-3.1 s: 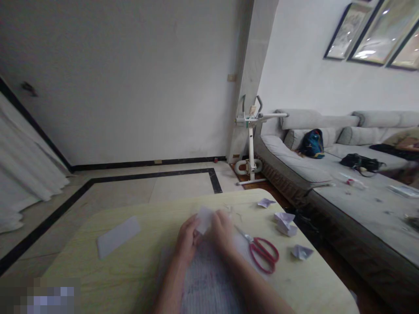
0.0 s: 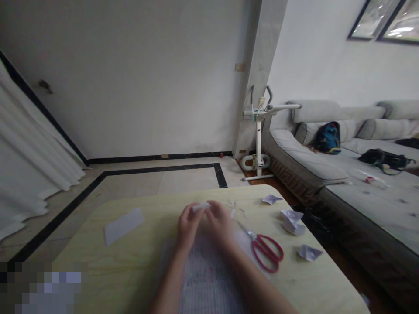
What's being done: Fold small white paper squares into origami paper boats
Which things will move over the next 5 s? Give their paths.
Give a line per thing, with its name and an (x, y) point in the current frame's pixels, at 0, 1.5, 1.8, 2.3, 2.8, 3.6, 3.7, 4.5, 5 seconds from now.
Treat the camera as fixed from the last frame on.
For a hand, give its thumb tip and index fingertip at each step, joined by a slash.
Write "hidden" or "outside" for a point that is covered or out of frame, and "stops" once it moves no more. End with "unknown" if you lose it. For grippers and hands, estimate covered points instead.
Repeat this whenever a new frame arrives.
left hand: (203, 209)/(199, 205) (204, 209)/(204, 206) (203, 209)/(204, 206) (204, 210)/(205, 207) stops
right hand: (208, 210)/(208, 203) (208, 209)/(204, 210) stops

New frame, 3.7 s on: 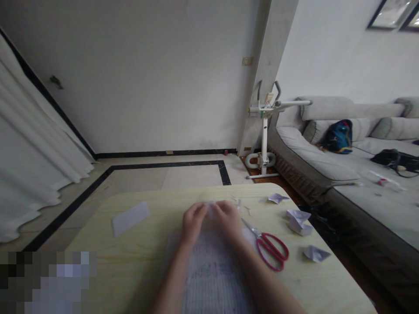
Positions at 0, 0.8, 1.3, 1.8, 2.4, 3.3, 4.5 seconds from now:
left hand: (208, 206)/(209, 204) (208, 206)/(210, 207) (207, 205)/(209, 205) (207, 205)/(208, 208) (209, 207)/(210, 207) (208, 207)/(208, 212) (205, 207)/(208, 205)

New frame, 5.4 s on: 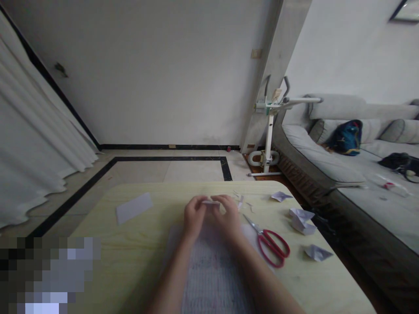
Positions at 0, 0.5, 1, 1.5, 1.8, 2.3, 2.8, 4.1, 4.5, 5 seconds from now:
right hand: (216, 206)/(211, 199) (219, 203)/(215, 201) (217, 205)/(214, 203) (217, 206)/(213, 204) (217, 205)/(214, 203) (214, 207)/(212, 202) (215, 206)/(212, 205) (215, 201)/(212, 207) stops

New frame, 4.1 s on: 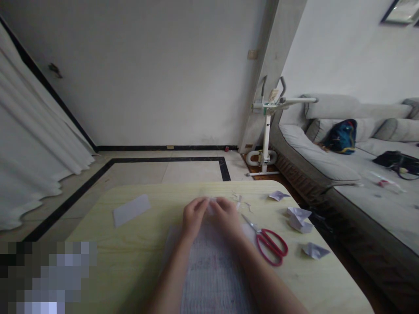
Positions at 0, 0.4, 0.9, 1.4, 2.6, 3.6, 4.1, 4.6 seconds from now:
left hand: (208, 200)/(209, 199) (207, 201)/(208, 201) (207, 202)/(208, 203) (208, 201)/(210, 202) (209, 201)/(209, 200) (204, 200)/(205, 204) (210, 201)/(211, 204) (212, 203)/(212, 207)

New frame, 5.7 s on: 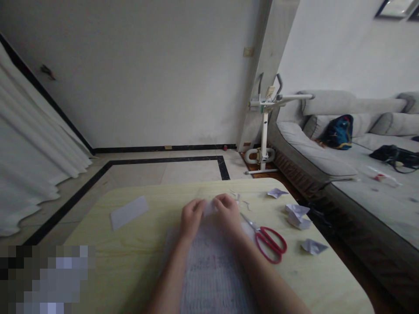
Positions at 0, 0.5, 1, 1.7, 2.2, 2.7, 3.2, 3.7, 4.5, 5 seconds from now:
small folded white paper: (209, 208) (202, 203) (207, 196) (211, 198) (211, 198) (209, 200) (206, 202) (210, 208) (213, 204) (210, 200)
left hand: (206, 201)/(207, 207) (198, 198)/(198, 198) (208, 201)/(208, 204) (206, 202)/(208, 203) (207, 202)/(207, 209) (205, 200)/(206, 205) (201, 199)/(202, 204) (206, 203)/(208, 210) (211, 204)/(209, 216) (207, 203)/(205, 213)
right hand: (216, 200)/(215, 203) (209, 204)/(209, 207) (212, 200)/(211, 203) (209, 204)/(206, 211) (215, 201)/(215, 210) (215, 204)/(213, 212) (212, 204)/(211, 216) (215, 201)/(216, 211) stops

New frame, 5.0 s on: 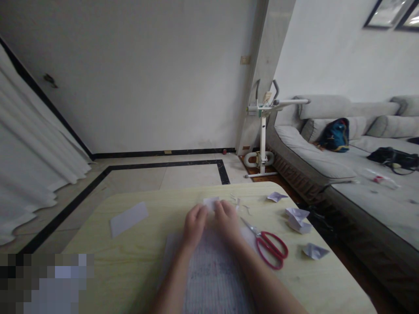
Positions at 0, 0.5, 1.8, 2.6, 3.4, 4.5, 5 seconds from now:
left hand: (207, 208)/(206, 218) (208, 211)/(206, 222) (207, 207)/(209, 208) (201, 206)/(202, 209) (206, 208)/(207, 203) (215, 211)/(213, 201) (208, 206)/(208, 202)
right hand: (217, 202)/(217, 215) (216, 204)/(213, 207) (215, 204)/(212, 199) (209, 213)/(206, 198) (212, 208)/(208, 208) (216, 205)/(216, 202) (216, 206)/(214, 208)

